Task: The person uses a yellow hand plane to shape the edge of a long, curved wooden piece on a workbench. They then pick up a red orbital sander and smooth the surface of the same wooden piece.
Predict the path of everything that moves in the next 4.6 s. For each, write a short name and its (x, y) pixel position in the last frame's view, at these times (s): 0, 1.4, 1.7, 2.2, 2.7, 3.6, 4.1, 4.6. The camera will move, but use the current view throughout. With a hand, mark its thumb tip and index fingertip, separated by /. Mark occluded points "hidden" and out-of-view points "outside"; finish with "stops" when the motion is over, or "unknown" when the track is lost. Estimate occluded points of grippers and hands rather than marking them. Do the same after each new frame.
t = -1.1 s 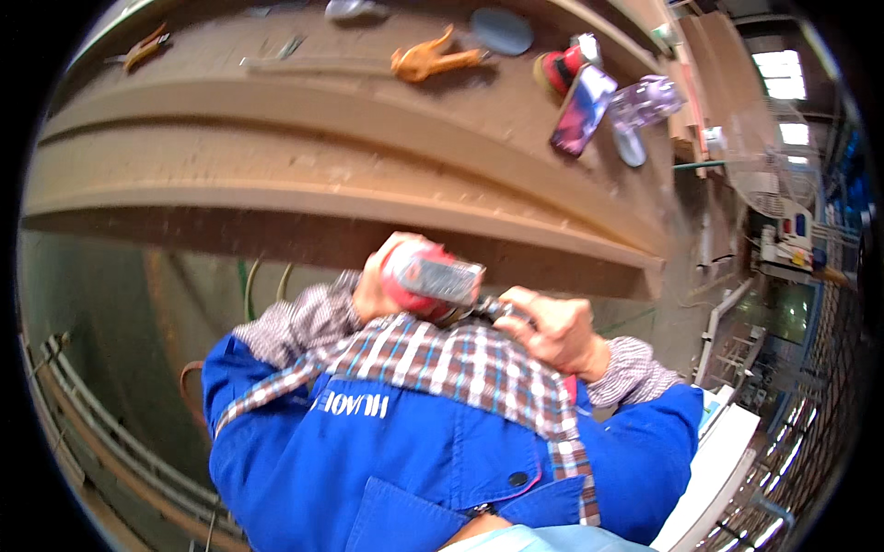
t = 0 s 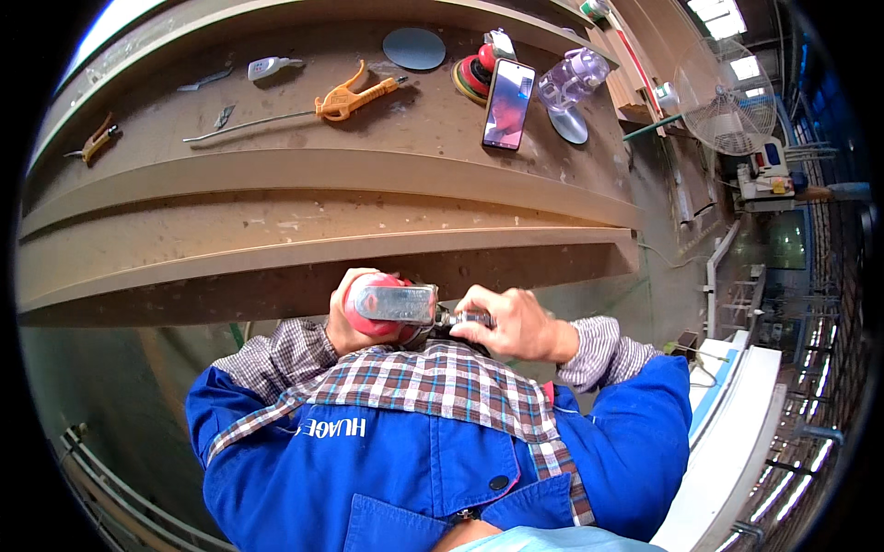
red orbital sander: (384, 305) (367, 297) (365, 293) (446, 291) (515, 314) (592, 286) (619, 253) (607, 234)
left hand: (398, 333)/(379, 271) (376, 319)/(364, 261) (371, 301)/(350, 255) (447, 318)/(470, 286) (500, 320)/(524, 295) (359, 238)/(339, 203) (319, 238)/(294, 201) (322, 239)/(290, 201)
right hand: (455, 332)/(463, 312) (424, 333)/(429, 301) (400, 322)/(416, 249) (444, 304)/(478, 251) (485, 315)/(543, 272) (578, 296)/(624, 286) (614, 254)/(644, 249) (607, 237)/(634, 225)

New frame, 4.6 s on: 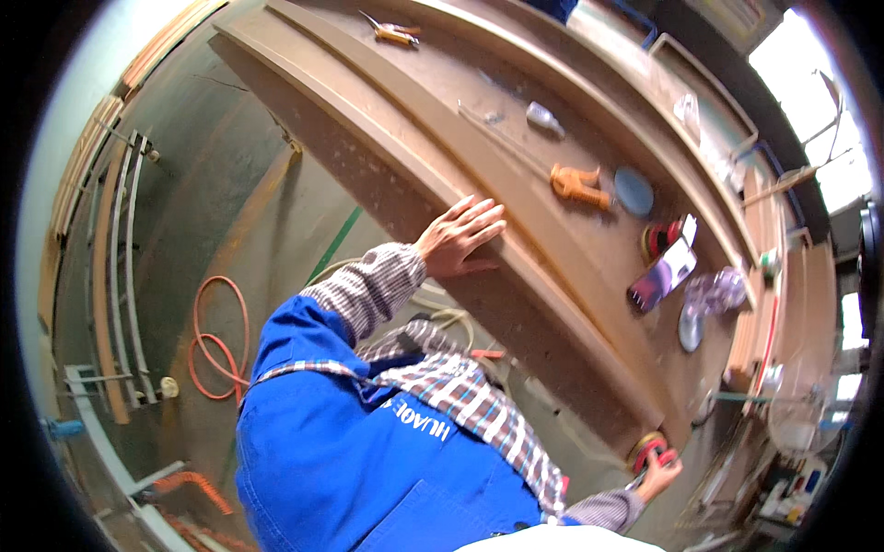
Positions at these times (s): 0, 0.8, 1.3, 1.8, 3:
left hand: (493, 265)/(501, 220) (502, 267)/(490, 224) (425, 163)/(396, 137) (537, 321)/(533, 270) (542, 342)/(556, 301)
right hand: (652, 454)/(677, 460) (662, 448)/(677, 460) (661, 445)/(676, 455) (662, 449)/(680, 458) (650, 436)/(669, 449)

